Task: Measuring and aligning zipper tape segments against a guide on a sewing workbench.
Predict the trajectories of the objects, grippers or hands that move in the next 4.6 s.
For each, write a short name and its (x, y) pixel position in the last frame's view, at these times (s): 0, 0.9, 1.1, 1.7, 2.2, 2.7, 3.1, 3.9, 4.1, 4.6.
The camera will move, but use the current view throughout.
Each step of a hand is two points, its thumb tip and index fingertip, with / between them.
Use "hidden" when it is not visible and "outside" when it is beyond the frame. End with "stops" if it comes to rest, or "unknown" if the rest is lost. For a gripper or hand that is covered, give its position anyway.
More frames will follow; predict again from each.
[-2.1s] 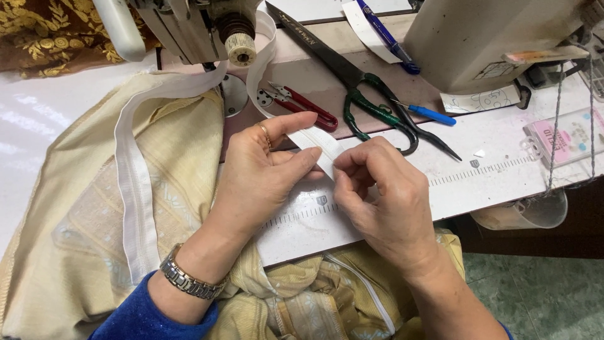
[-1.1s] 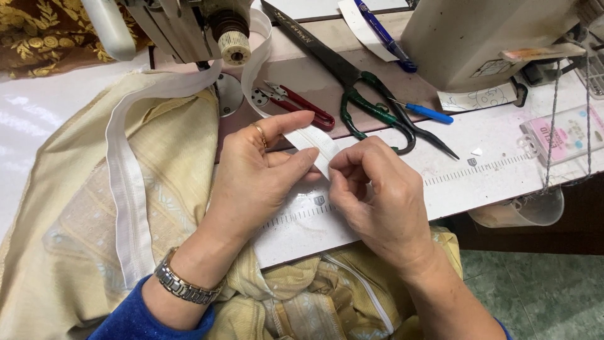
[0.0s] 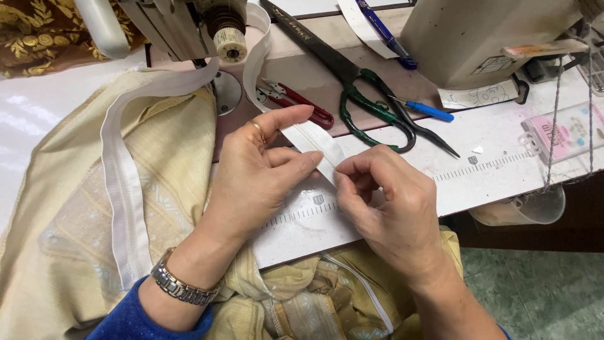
left hand: (319, 156)/(311, 113) (324, 161)/(318, 118) (324, 160)/(316, 117) (324, 161)/(316, 119) (323, 161)/(314, 118) (321, 161)/(317, 122) (322, 161)/(316, 123) (324, 161)/(320, 117) (327, 163)/(324, 115) (332, 167)/(334, 118)

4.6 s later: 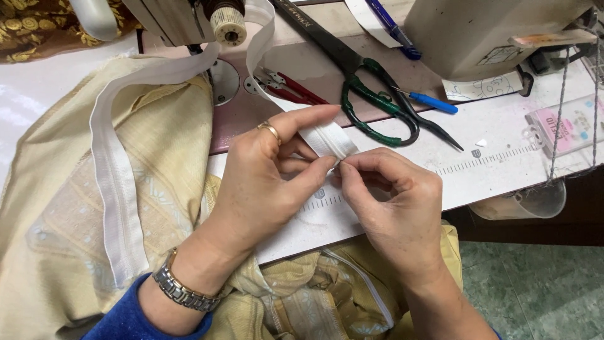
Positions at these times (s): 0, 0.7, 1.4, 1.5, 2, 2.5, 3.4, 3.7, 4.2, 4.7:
long white zipper tape: (326, 138) (314, 131) (307, 124) (315, 136) (313, 143) (322, 147) (321, 141) stops
left hand: (335, 161)/(338, 110) (319, 147)/(314, 98) (323, 137)/(325, 98) (333, 146)/(341, 109) (284, 99)/(331, 116) (319, 134)/(322, 110) (316, 137)/(316, 109) (317, 138)/(317, 109) (310, 130)/(311, 104) (316, 136)/(319, 114)
right hand: (343, 167)/(338, 172) (350, 169)/(344, 179) (357, 175)/(356, 185) (354, 172)/(355, 184) (322, 163)/(331, 152) (350, 151)/(358, 155) (363, 161)/(367, 167) (336, 162)/(348, 160) (389, 153)/(396, 161) (342, 159)/(343, 166)

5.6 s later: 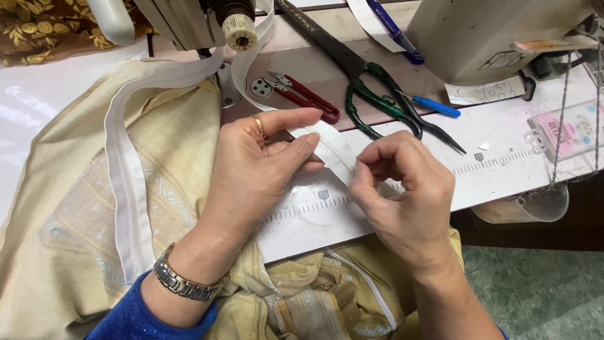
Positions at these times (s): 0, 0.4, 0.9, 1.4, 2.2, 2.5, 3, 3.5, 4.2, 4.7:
long white zipper tape: (327, 145) (327, 143) (323, 139) (326, 144) (322, 138) (324, 141) (317, 135) (312, 132) stops
left hand: (320, 138)/(322, 117) (320, 138)/(324, 116) (321, 138)/(322, 118) (315, 132)/(320, 113) (319, 137)/(320, 117) (314, 132)/(318, 114) (313, 128)/(312, 106) (326, 142)/(325, 118) (329, 150)/(333, 120) (318, 140)/(323, 116)
right hand: (362, 163)/(365, 165) (344, 161)/(352, 167) (331, 151)/(339, 152) (391, 140)/(393, 144) (333, 151)/(338, 156) (360, 150)/(364, 153) (357, 172)/(352, 169) (347, 160)/(348, 164) (341, 157)/(342, 165) (354, 161)/(356, 169)

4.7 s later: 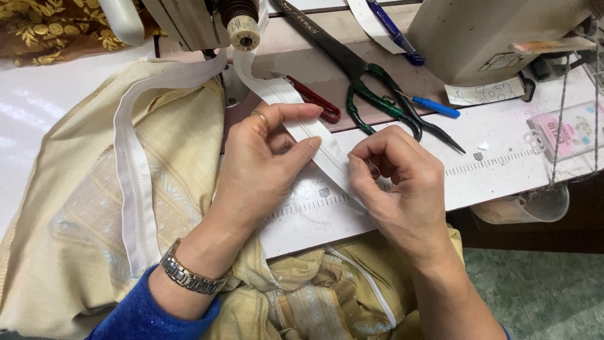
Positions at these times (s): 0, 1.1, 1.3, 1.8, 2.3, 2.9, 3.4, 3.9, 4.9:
long white zipper tape: (310, 131) (305, 127) (292, 121) (300, 128) (302, 128) (299, 127) (298, 126) (288, 118) (287, 118)
left hand: (319, 139)/(324, 116) (317, 136)/(311, 102) (312, 136)/(284, 87) (315, 142)/(312, 110) (314, 143)/(314, 111) (311, 139)/(310, 108) (310, 139)/(307, 102) (301, 124)/(295, 96) (297, 132)/(296, 95)
right hand: (354, 160)/(357, 168) (374, 156)/(380, 164) (361, 169)/(364, 170) (329, 174)/(341, 170) (356, 154)/(363, 165) (364, 151)/(362, 157) (346, 162)/(350, 167) (325, 165)/(332, 158) (319, 148)/(321, 149)

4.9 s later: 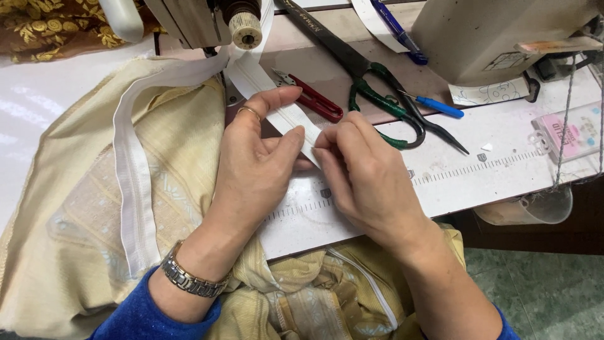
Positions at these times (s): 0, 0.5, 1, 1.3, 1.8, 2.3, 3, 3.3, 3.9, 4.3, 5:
long white zipper tape: (290, 117) (289, 116) (290, 120) (292, 120) (284, 117) (290, 123) (298, 141) (297, 143) (298, 139) stops
left hand: (300, 131)/(298, 94) (303, 121)/(297, 92) (301, 132)/(296, 93) (306, 132)/(296, 93) (301, 132)/(290, 89) (301, 128)/(318, 105) (320, 143)/(331, 127) (321, 146)/(332, 129) (318, 142)/(324, 120) (318, 144)/(323, 117) (317, 145)/(321, 113)
right hand: (321, 148)/(324, 149) (328, 153)/(332, 148) (355, 140)/(357, 145) (352, 163)/(352, 163) (347, 159)/(352, 164) (351, 150)/(350, 151) (339, 165)/(339, 165) (328, 162)/(336, 166) (355, 169)/(356, 172) (329, 167)/(337, 169) (333, 168)/(340, 171)

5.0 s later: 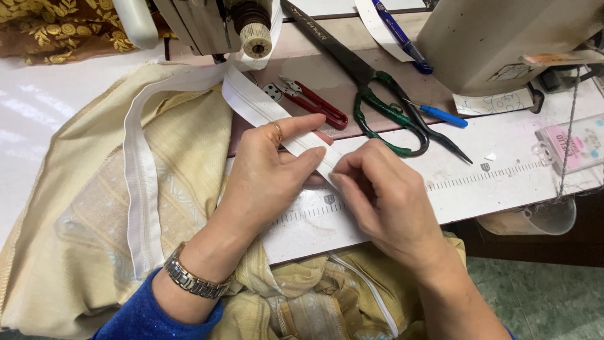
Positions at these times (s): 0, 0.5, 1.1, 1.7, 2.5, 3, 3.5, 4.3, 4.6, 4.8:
long white zipper tape: (302, 143) (302, 141) (304, 142) (305, 142) (315, 146) (309, 140) (304, 139) (306, 143) (303, 137) (303, 136)
left hand: (323, 151)/(326, 119) (321, 150)/(324, 116) (320, 149)/(323, 115) (324, 154)/(323, 115) (321, 147)/(332, 135) (320, 148)/(331, 124) (275, 93)/(325, 109) (278, 97)/(326, 111) (323, 149)/(318, 102) (325, 147)/(318, 101)
right hand: (337, 174)/(344, 177) (361, 179)/(364, 178) (369, 170)/(373, 175) (352, 178)/(357, 183) (373, 162)/(364, 160) (378, 155)/(378, 160) (343, 149)/(334, 145) (373, 143)/(381, 150) (374, 167)/(363, 168) (356, 172)/(358, 169)

